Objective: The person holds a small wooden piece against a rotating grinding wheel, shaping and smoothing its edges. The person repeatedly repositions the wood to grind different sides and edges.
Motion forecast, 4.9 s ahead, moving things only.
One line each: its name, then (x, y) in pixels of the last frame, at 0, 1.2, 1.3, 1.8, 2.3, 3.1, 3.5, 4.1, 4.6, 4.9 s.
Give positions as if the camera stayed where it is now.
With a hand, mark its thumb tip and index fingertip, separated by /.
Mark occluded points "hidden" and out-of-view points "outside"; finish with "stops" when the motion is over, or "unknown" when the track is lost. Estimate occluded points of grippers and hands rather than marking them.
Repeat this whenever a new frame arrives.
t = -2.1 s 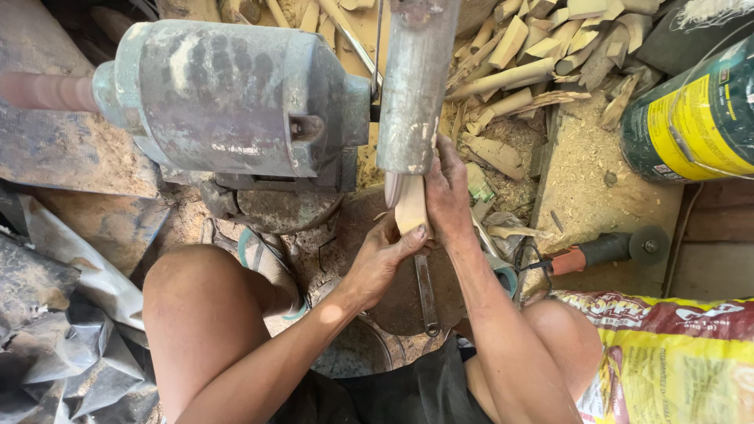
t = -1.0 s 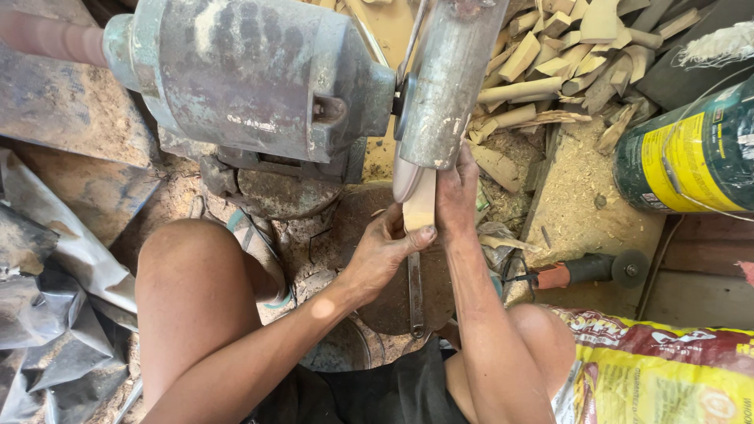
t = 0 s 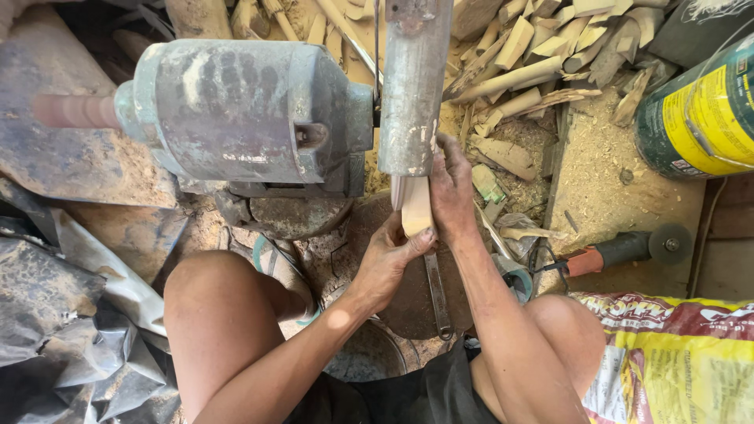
curved pale wooden piece: (416, 206) (420, 201) (421, 201) (423, 202) (423, 219) (426, 233) (423, 224) (424, 216) stops
left hand: (429, 239)/(422, 212) (436, 227)/(429, 208) (435, 226)/(429, 206) (432, 222)/(425, 201) (442, 267)/(423, 222) (444, 288)/(417, 239) (442, 271)/(423, 226) (435, 242)/(426, 209) (433, 232)/(426, 202) (432, 230)/(425, 203)
right hand: (432, 154)/(426, 138) (424, 151)/(424, 141) (423, 149)/(421, 138) (424, 154)/(424, 138) (434, 179)/(432, 159) (440, 190)/(430, 162) (433, 173)/(426, 150) (429, 156)/(426, 152) (425, 146)/(418, 148) (429, 141)/(420, 143)

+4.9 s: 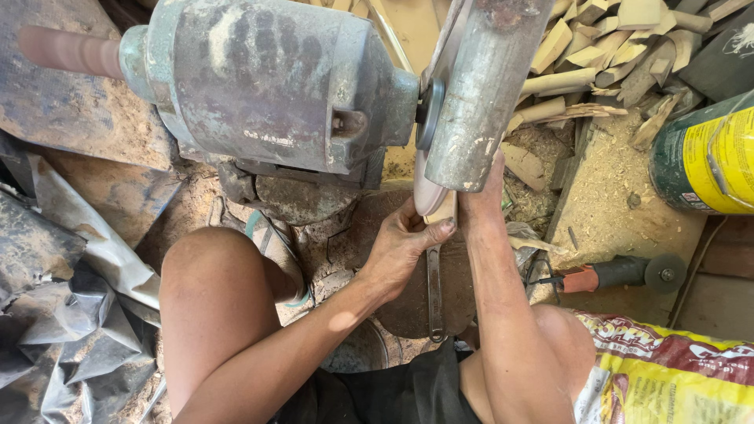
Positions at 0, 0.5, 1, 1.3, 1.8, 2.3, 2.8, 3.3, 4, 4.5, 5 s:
curved pale wooden piece: (443, 210) (440, 211) (441, 213) (445, 209) (445, 207) (454, 219) (480, 256) (451, 207) (450, 210) (450, 215) (452, 222)
left hand: (451, 230)/(441, 198) (452, 236)/(441, 200) (451, 240)/(439, 201) (451, 230)/(446, 198) (448, 222)/(446, 196) (460, 259)/(452, 221) (421, 263)/(446, 223) (448, 232)/(427, 195) (458, 233)/(444, 205) (461, 237)/(453, 208) (461, 242)/(452, 222)
right hand: (459, 135)/(446, 135) (454, 139)/(453, 123) (462, 141)/(449, 141) (461, 131)/(449, 132) (467, 129)/(460, 124) (470, 160)/(462, 151) (485, 215)/(453, 248) (471, 229)/(469, 188) (472, 214)/(464, 182) (474, 204)/(461, 180) (470, 200)/(464, 175)

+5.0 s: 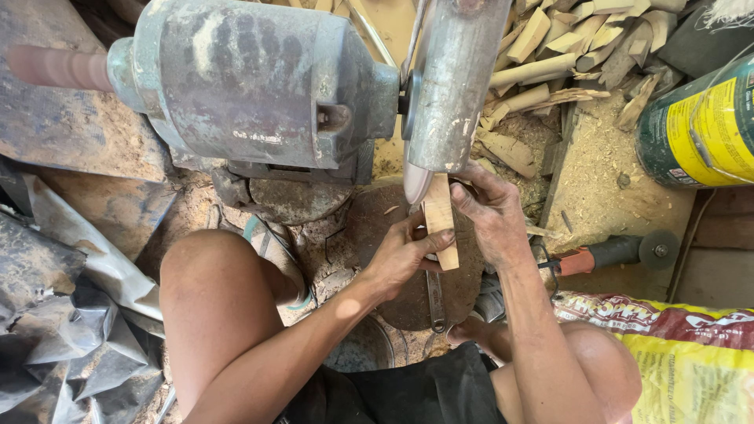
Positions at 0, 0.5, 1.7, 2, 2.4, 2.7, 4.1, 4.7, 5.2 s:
curved pale wooden piece: (438, 216) (438, 219) (430, 214) (429, 206) (424, 212) (423, 212) (429, 219) stops
left hand: (449, 235)/(441, 217) (447, 237)/(439, 222) (446, 246)/(428, 217) (438, 247)/(429, 228) (428, 249)/(426, 226) (428, 249)/(425, 223) (437, 256)/(413, 229) (441, 250)/(424, 232) (435, 253)/(421, 226)
right hand: (452, 192)/(446, 169) (451, 193)/(448, 170) (454, 210)/(455, 167) (446, 204)/(450, 165) (445, 204)/(451, 173) (444, 205)/(449, 173) (444, 220)/(444, 177) (444, 210)/(443, 170) (445, 209)/(447, 173)

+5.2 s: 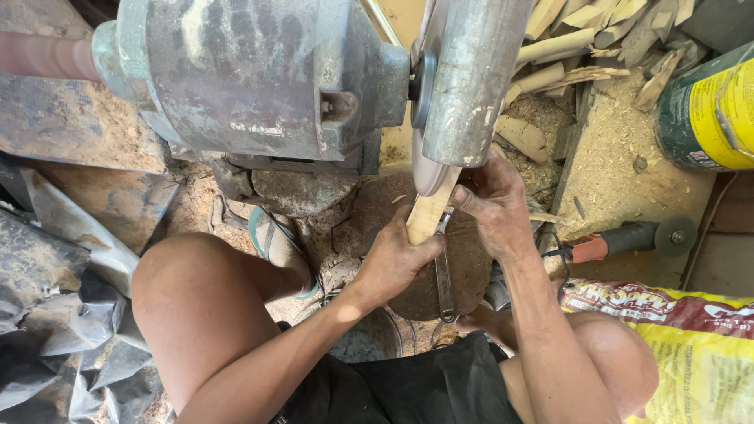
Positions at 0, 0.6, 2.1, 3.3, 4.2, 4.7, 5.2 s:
curved pale wooden piece: (431, 206) (435, 203) (445, 194) (441, 210) (446, 199) (444, 202) (449, 191)
left hand: (442, 242)/(427, 213) (451, 234)/(433, 205) (455, 220)/(432, 188) (457, 240)/(441, 223) (430, 238)/(404, 205) (427, 218)/(409, 182) (453, 213)/(431, 168)
right hand: (453, 196)/(455, 156) (454, 195)/(454, 155) (463, 199)/(458, 161) (459, 180)/(461, 152) (475, 210)/(465, 169) (468, 216)/(461, 173) (468, 194)/(462, 163)

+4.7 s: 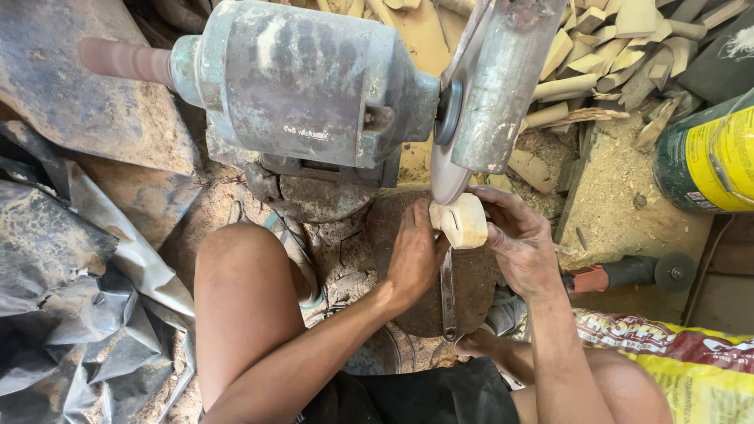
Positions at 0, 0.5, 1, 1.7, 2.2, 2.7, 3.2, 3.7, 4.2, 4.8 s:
curved pale wooden piece: (461, 220) (466, 211) (464, 212) (456, 223) (452, 223) (450, 224) (461, 237) (468, 261) (471, 234) (466, 229)
left hand: (441, 237)/(427, 201) (466, 233)/(449, 189) (472, 241)/(449, 210) (465, 261)/(450, 271) (459, 259)/(444, 267) (454, 259)/(437, 267) (444, 273)/(421, 251) (407, 260)/(426, 231) (461, 309)/(452, 245) (476, 281)/(468, 237)
right hand: (486, 232)/(481, 193) (486, 213)/(481, 185) (486, 204)/(488, 182) (478, 197)/(483, 172) (477, 197)/(480, 179) (478, 198)/(480, 184) (492, 233)/(487, 214) (497, 238)/(459, 248) (490, 240)/(487, 205) (486, 182)/(472, 157)

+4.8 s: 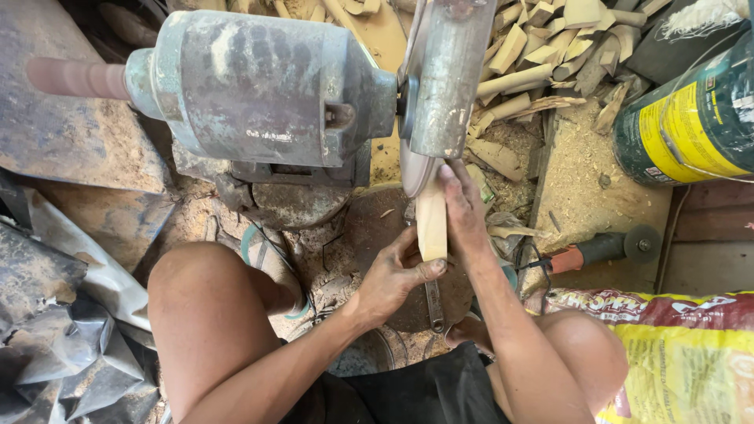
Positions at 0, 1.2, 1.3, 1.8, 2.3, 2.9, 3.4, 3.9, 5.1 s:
curved pale wooden piece: (431, 218) (424, 212) (424, 213) (423, 208) (425, 202) (429, 197) (450, 197) (429, 197) (449, 213)
left hand: (443, 267)/(435, 226) (436, 243)/(433, 216) (437, 250)/(432, 221) (436, 240)/(432, 213) (437, 226)/(431, 200) (435, 214)/(436, 194) (459, 244)/(453, 216) (445, 226)/(442, 205) (420, 250)/(410, 207)
right hand: (444, 170)/(431, 147) (436, 159)/(426, 169) (437, 160)/(423, 167) (439, 150)/(439, 147) (437, 84)/(434, 83) (443, 127)/(436, 129) (469, 160)/(447, 157) (446, 140)/(424, 160) (454, 208)/(442, 218)

